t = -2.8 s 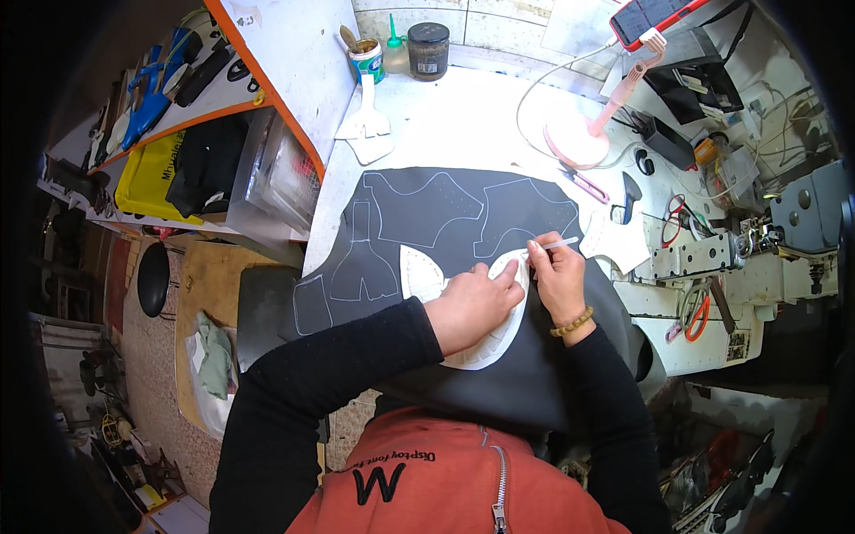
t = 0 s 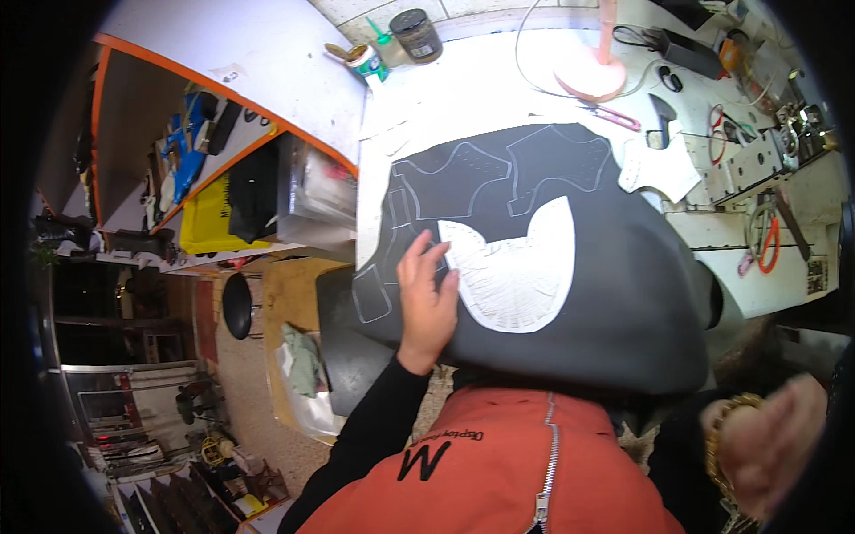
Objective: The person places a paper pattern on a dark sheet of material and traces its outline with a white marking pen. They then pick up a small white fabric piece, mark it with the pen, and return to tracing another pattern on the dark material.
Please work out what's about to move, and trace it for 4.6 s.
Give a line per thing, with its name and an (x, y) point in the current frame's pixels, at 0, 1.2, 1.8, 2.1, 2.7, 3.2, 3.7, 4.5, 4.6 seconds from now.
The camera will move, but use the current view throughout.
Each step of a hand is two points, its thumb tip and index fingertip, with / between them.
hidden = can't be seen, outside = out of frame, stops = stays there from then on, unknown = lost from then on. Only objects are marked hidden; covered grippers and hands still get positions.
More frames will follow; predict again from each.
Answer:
white marking pen: hidden (610, 300) (705, 354) (699, 380) (700, 315) (716, 304) (716, 245) (616, 294) (616, 292)
U-shaped white and yellow paper pattern: (510, 280) (524, 294) (600, 376) (591, 370) (616, 276) (609, 276) (609, 276) (533, 243) (533, 244)
dark sheet of material: (524, 256) (524, 256) (524, 256) (524, 256) (524, 256) (530, 261) (501, 266) (495, 256) (509, 253)
left hand: (453, 276)/(446, 247) (472, 292)/(454, 251) (560, 432)/(572, 434) (556, 443)/(560, 447) (383, 317)/(349, 294) (361, 315)/(369, 322) (309, 271)/(300, 284) (327, 279)/(303, 272) (329, 281)/(297, 271)

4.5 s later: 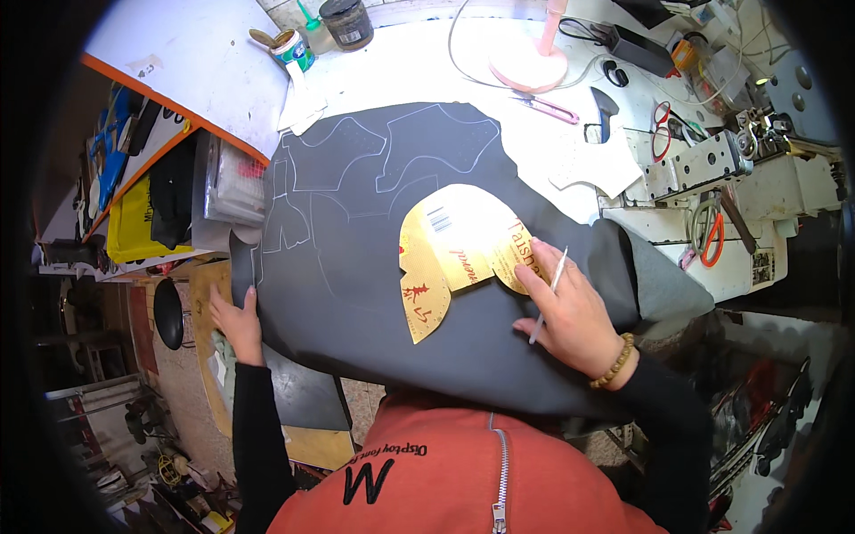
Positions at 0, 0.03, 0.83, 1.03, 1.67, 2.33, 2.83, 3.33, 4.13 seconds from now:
white marking pen: (549, 294) (549, 291) (562, 279) (563, 283) (622, 195) (587, 270) (500, 299) (577, 258) (585, 248)
U-shaped white and yellow paper pattern: (458, 240) (458, 241) (464, 245) (488, 252) (362, 212) (309, 225) stops
small white and blue pattern piece: (594, 163) (594, 163) (594, 163) (594, 163) (590, 161) (521, 211) (498, 248) (514, 249) (496, 239)
left hand: (248, 285)/(224, 279) (250, 287)/(218, 278) (425, 292)/(408, 256) (428, 283)/(427, 256) (327, 264)/(316, 234) (369, 297)/(341, 248) (475, 302)/(486, 267) (473, 257)/(468, 219) (479, 346)/(486, 299)
right hand: (535, 317)/(532, 268) (530, 317)/(529, 265) (522, 303)/(534, 258) (527, 308)/(537, 264) (604, 206)/(609, 169) (572, 257)/(567, 241) (496, 303)/(489, 288) (544, 241)/(546, 226) (561, 247)/(563, 222)

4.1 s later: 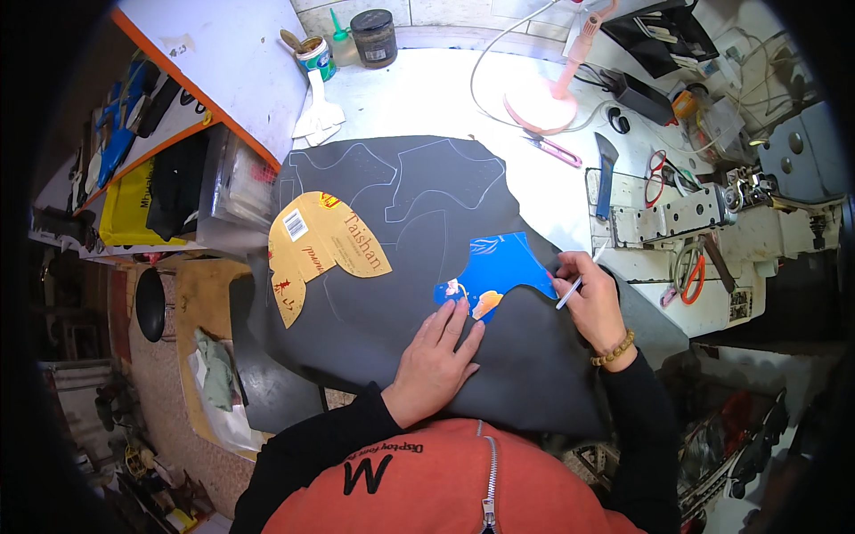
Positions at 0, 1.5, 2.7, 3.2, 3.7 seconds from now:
white marking pen: (577, 283) (539, 301) (548, 303) (540, 327) (543, 317)
left hand: (471, 367)/(483, 324) (471, 362)/(482, 330) (500, 350)/(504, 300) (496, 375)/(503, 331) (501, 360)/(508, 316)
right hand: (555, 280)/(559, 257) (529, 305)/(520, 286) (535, 301)/(530, 283) (525, 326)/(520, 308) (530, 315)/(527, 297)

